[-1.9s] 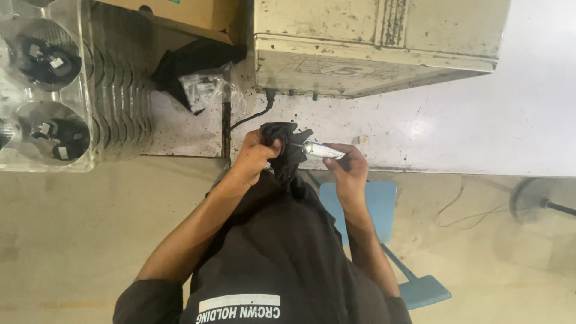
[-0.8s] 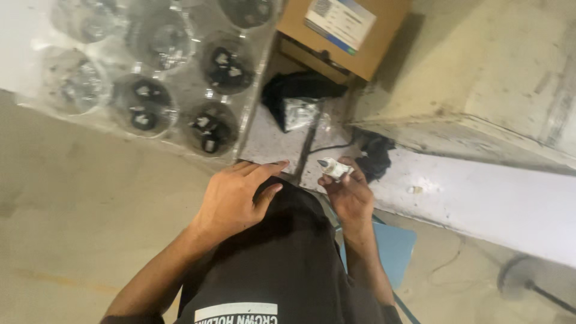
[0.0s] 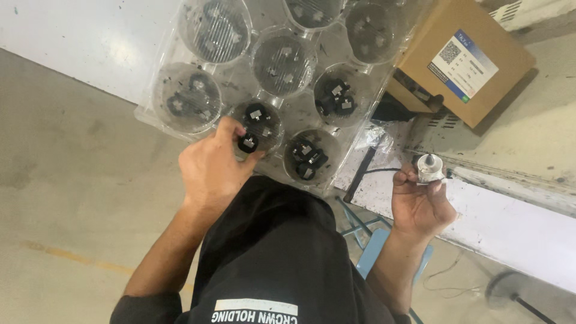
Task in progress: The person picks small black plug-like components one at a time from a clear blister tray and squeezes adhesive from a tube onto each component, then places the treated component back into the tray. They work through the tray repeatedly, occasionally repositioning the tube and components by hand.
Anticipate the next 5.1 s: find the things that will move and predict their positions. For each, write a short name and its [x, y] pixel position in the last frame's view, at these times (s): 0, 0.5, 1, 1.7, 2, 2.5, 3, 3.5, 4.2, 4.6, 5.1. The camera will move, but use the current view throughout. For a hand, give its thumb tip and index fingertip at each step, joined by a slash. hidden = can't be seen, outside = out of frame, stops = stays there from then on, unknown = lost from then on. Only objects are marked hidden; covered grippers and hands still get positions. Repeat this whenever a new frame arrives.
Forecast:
white and blue adhesive tube: [430, 171] [402, 154] [372, 178] [371, 180] [371, 182] [367, 181] [363, 181] [358, 185] [367, 186] stops
small black plug component: [248, 142] [254, 111] [298, 130] [305, 130] [307, 130] [303, 128] [302, 129] [304, 138] [309, 152] [306, 151] [293, 150]
left hand: [259, 153]/[238, 132] [270, 130]/[267, 89] [299, 145]/[302, 110] [302, 149]/[314, 106] [303, 149]/[316, 105] [301, 148]/[311, 106] [301, 149]/[306, 108] [306, 156]/[310, 116] [303, 168]/[313, 135] [297, 164]/[314, 138] [283, 160]/[297, 130]
right hand: [441, 185]/[437, 172] [409, 171]/[432, 161] [377, 192]/[412, 191] [378, 184]/[399, 196] [377, 184]/[399, 196] [371, 187]/[393, 199] [371, 190]/[390, 202] [361, 195]/[386, 203] [373, 194]/[398, 205] stops

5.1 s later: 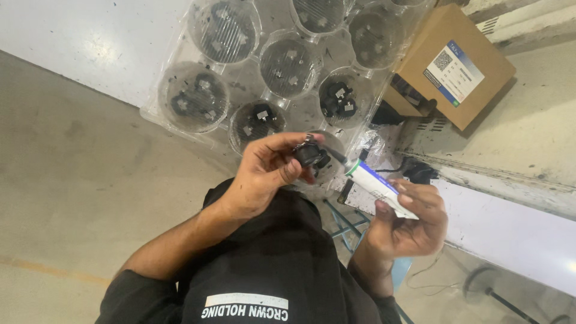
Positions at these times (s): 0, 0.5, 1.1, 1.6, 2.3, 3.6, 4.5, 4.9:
white and blue adhesive tube: [374, 185] [405, 180] [421, 184] [423, 191] [415, 198] [394, 215] [402, 206] [397, 210]
small black plug component: [308, 153] [250, 137] [255, 140] stops
small black plug component: hidden hidden hidden [338, 161] [350, 162] [348, 168] [346, 165] [352, 173]
left hand: [299, 163]/[310, 135] [258, 144]/[240, 129] [289, 158]/[272, 135] [336, 168]/[327, 158] [348, 176]/[348, 148] [337, 180]/[352, 146] [342, 182]/[349, 146] [340, 184]/[352, 157]
right hand: [380, 192]/[404, 201] [413, 193]/[434, 197] [426, 194]/[447, 199] [435, 205]/[450, 204] [421, 221]/[440, 210] [397, 219]/[419, 236] [411, 215]/[432, 230] [404, 220]/[427, 232]

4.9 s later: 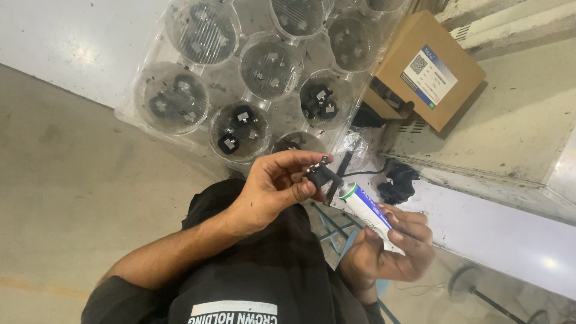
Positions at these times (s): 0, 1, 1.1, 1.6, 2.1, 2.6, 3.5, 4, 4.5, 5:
white and blue adhesive tube: [365, 211] [374, 203] [394, 209] [396, 210] [404, 206] [405, 205] [375, 214] [366, 208] stops
small black plug component: [319, 175] [309, 161] [307, 148] [309, 164] [315, 165] stops
small black plug component: hidden hidden hidden hidden [300, 149] [306, 145] [316, 157] [315, 158] [313, 157] [315, 154]
left hand: [309, 186]/[321, 159] [303, 173]/[313, 146] [303, 158]/[309, 131] [306, 175]/[307, 159] [284, 162]/[301, 150] [300, 164]/[313, 137] [309, 172]/[323, 137] [313, 176]/[323, 140] [313, 175]/[322, 137] [314, 171]/[322, 136]
right hand: [372, 221]/[394, 232] [378, 213]/[399, 221] [402, 218]/[425, 228] [400, 225]/[421, 232] [413, 220]/[431, 226] [423, 224]/[439, 215] [380, 222]/[410, 232] [371, 210]/[391, 226] stops

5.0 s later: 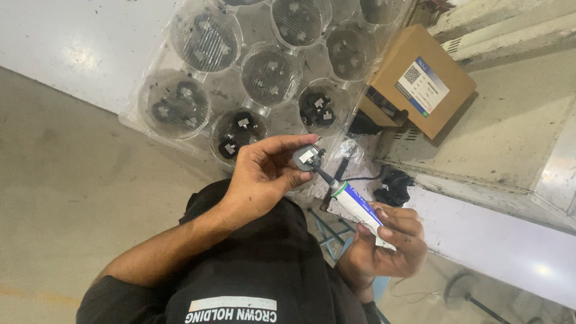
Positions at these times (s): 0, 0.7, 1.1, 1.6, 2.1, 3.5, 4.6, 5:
white and blue adhesive tube: [358, 209] [365, 205] [363, 202] [388, 203] [393, 208] [455, 209] [454, 227] [454, 228]
small black plug component: [308, 157] [318, 172] [314, 169] [300, 143] [291, 149] [305, 152] stops
small black plug component: [288, 180] [288, 180] [288, 180] [288, 180] [288, 180] [354, 194] [402, 199] [399, 198]
left hand: [307, 175]/[315, 140] [311, 185]/[323, 159] [304, 177]/[319, 159] [301, 154]/[302, 126] [279, 160]/[301, 139] [371, 195]/[364, 187] [398, 209]/[405, 181] [397, 209]/[400, 178]
right hand: [363, 215]/[384, 228] [371, 212]/[393, 226] [369, 208]/[390, 220] [393, 213]/[417, 222] [400, 221]/[420, 229] [473, 224]/[482, 209] [459, 231]/[487, 240] [461, 233]/[485, 240]

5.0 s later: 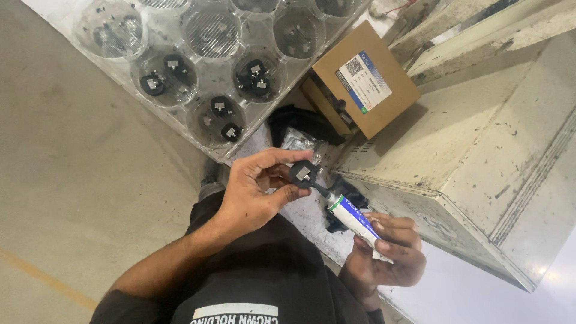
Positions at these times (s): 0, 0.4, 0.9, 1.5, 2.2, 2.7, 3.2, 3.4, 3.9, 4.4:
white and blue adhesive tube: [354, 221] [354, 222] [355, 219] [354, 216] [374, 214] [373, 217] [377, 230] [398, 233] [314, 199] [244, 156]
small black plug component: [302, 174] [301, 172] [312, 185] [307, 183] [204, 124] [204, 131] [207, 138] stops
small black plug component: [255, 68] [255, 68] [255, 68] [255, 68] [255, 68] [255, 68] [255, 68] [257, 75] [208, 45] [190, 43]
left hand: [302, 190]/[309, 155] [302, 190]/[306, 156] [304, 198]/[316, 171] [295, 192]/[310, 173] [209, 134]/[199, 112] [219, 137]/[196, 116] [242, 73]/[262, 68] [249, 80]/[268, 79] [212, 92]/[237, 65] [205, 96]/[224, 64]
right hand: [360, 228]/[382, 241] [359, 226]/[382, 241] [361, 226]/[386, 238] [360, 219]/[383, 232] [380, 228]/[407, 234] [379, 228]/[402, 235] [389, 243]/[409, 257] [409, 256]/[424, 257] [316, 215]/[343, 222] [244, 165]/[266, 179]

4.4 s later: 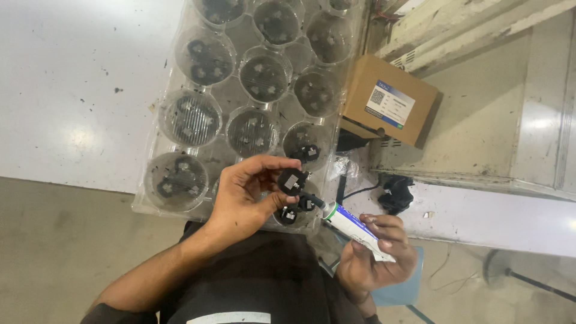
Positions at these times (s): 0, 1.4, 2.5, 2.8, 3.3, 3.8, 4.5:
white and blue adhesive tube: [352, 229] [339, 217] [341, 212] [341, 213] [378, 215] [387, 228] [387, 227]
small black plug component: [291, 181] [276, 170] [285, 181] [284, 182] [295, 136] [299, 139] hidden
left hand: [292, 197]/[296, 166] [284, 189]/[287, 155] [287, 195]/[296, 170] [281, 194]/[297, 175] [292, 148]/[298, 126] [284, 141]/[290, 135] [298, 166]/[293, 140]
right hand: [358, 236]/[384, 240] [342, 220]/[367, 231] [345, 215]/[369, 226] [345, 216]/[371, 226] [385, 226]/[408, 234] [394, 241]/[413, 250] [396, 239]/[413, 242]

